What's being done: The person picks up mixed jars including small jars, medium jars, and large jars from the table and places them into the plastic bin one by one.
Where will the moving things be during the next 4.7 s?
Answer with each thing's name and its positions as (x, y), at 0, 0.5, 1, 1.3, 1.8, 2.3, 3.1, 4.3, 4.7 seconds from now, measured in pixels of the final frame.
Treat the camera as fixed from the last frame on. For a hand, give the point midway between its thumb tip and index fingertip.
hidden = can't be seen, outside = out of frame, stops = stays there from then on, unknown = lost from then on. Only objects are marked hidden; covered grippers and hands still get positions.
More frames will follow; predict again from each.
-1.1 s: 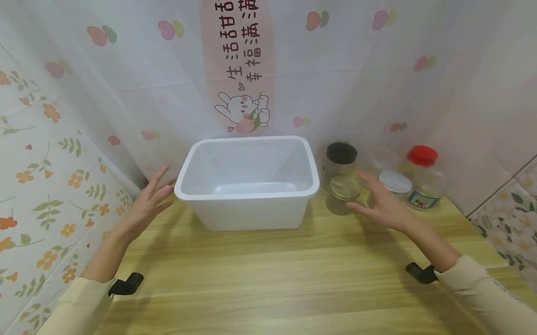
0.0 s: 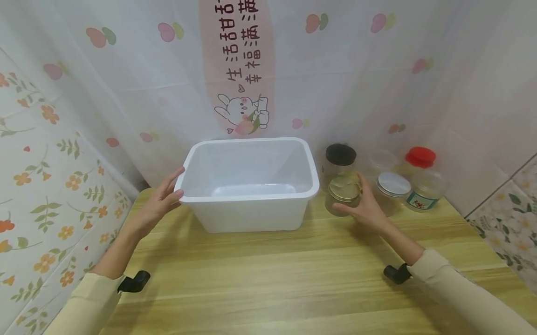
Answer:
small clear jar with gold lid: (342, 195) (342, 196) (341, 196) (342, 196) (340, 196) (339, 193) (341, 184) (340, 166) (337, 162)
right hand: (352, 188) (347, 190) (346, 190) (346, 190) (346, 189) (344, 186) (346, 176) (343, 159) (339, 154)

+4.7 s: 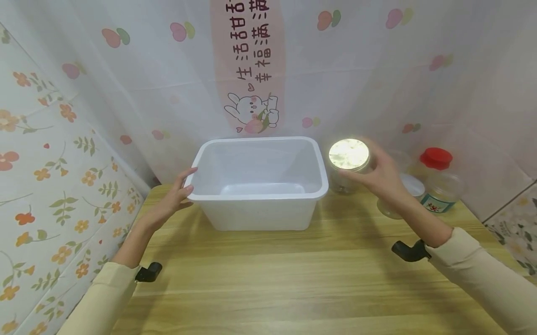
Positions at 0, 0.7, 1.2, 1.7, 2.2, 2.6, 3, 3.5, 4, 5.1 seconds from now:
small clear jar with gold lid: (347, 163) (339, 156) (334, 153) (328, 150) (322, 147) (316, 147) (309, 146) (304, 149) (298, 153) (281, 182)
right hand: (349, 155) (340, 148) (333, 144) (324, 144) (316, 143) (310, 142) (304, 143) (299, 146) (292, 150) (292, 159)

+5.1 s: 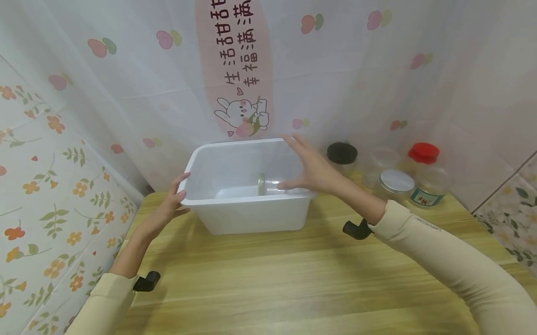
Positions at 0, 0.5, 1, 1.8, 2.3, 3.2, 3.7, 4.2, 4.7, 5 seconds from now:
right hand: (283, 161) (299, 158) (312, 156) (327, 161) (335, 163) (357, 160) (369, 160) (381, 162) (391, 166) (395, 168)

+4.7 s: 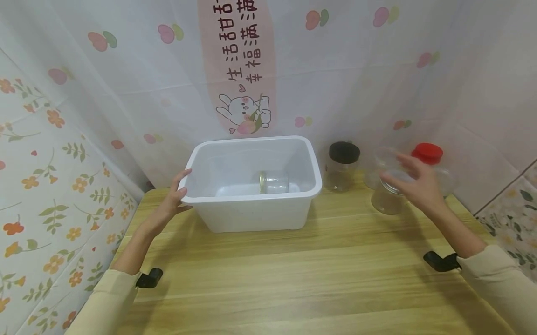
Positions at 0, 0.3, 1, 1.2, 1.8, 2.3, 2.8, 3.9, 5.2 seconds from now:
clear jar with silver lid: (392, 194) (392, 194) (392, 194) (392, 194) (394, 192) (390, 192) (384, 193) (359, 194) (350, 187)
right hand: (394, 166) (398, 169) (401, 174) (401, 175) (404, 182) (401, 182) (395, 183) (370, 182) (358, 174)

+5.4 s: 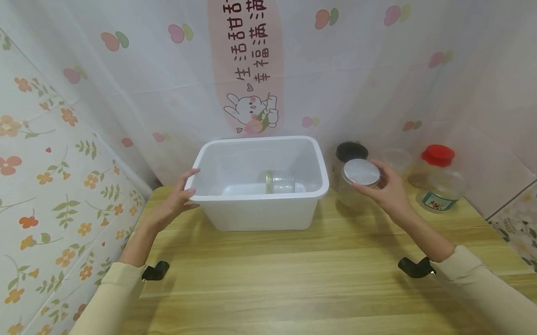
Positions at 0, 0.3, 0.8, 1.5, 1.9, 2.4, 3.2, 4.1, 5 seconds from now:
clear jar with silver lid: (357, 185) (357, 183) (357, 177) (360, 167) (357, 163) (351, 159) (347, 151) (342, 145) (333, 142)
right hand: (365, 173) (365, 170) (365, 165) (368, 152) (366, 148) (358, 144) (352, 135) (343, 130) (332, 127)

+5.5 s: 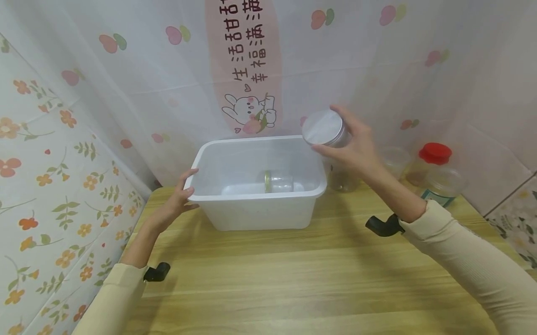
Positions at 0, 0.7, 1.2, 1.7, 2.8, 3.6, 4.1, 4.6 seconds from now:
clear jar with silver lid: (327, 140) (318, 140) (308, 143) (300, 148) (288, 187) stops
right hand: (325, 126) (314, 130) (303, 134) (292, 139) (295, 146) (332, 149) (353, 155) (361, 161)

